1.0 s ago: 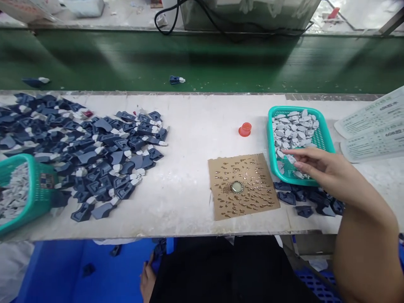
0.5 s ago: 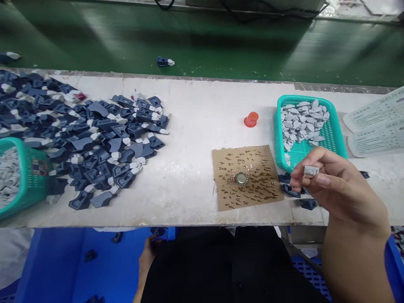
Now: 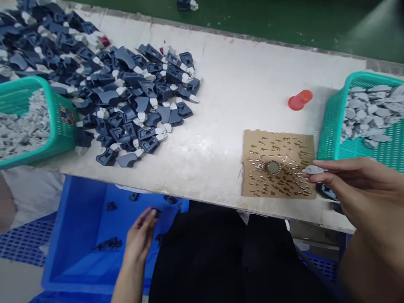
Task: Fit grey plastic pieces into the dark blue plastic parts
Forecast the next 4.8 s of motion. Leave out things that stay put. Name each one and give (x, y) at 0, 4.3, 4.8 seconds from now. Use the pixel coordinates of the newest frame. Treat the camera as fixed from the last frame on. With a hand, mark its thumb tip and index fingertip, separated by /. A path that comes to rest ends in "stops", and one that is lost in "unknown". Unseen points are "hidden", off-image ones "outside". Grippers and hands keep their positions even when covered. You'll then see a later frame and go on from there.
small grey plastic piece: (314, 170) outside outside
dark blue plastic part: (155, 213) outside outside
right hand: (315, 168)/(319, 164) (324, 144)/(319, 141) (388, 163)/(364, 146)

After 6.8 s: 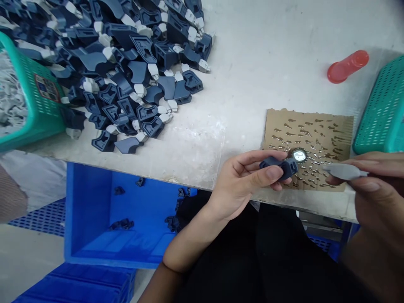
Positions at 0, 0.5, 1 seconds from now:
dark blue plastic part: (280, 167) (284, 176) (276, 168)
left hand: (288, 169)/(291, 159) (296, 182)/(291, 166) (285, 182)/(285, 158)

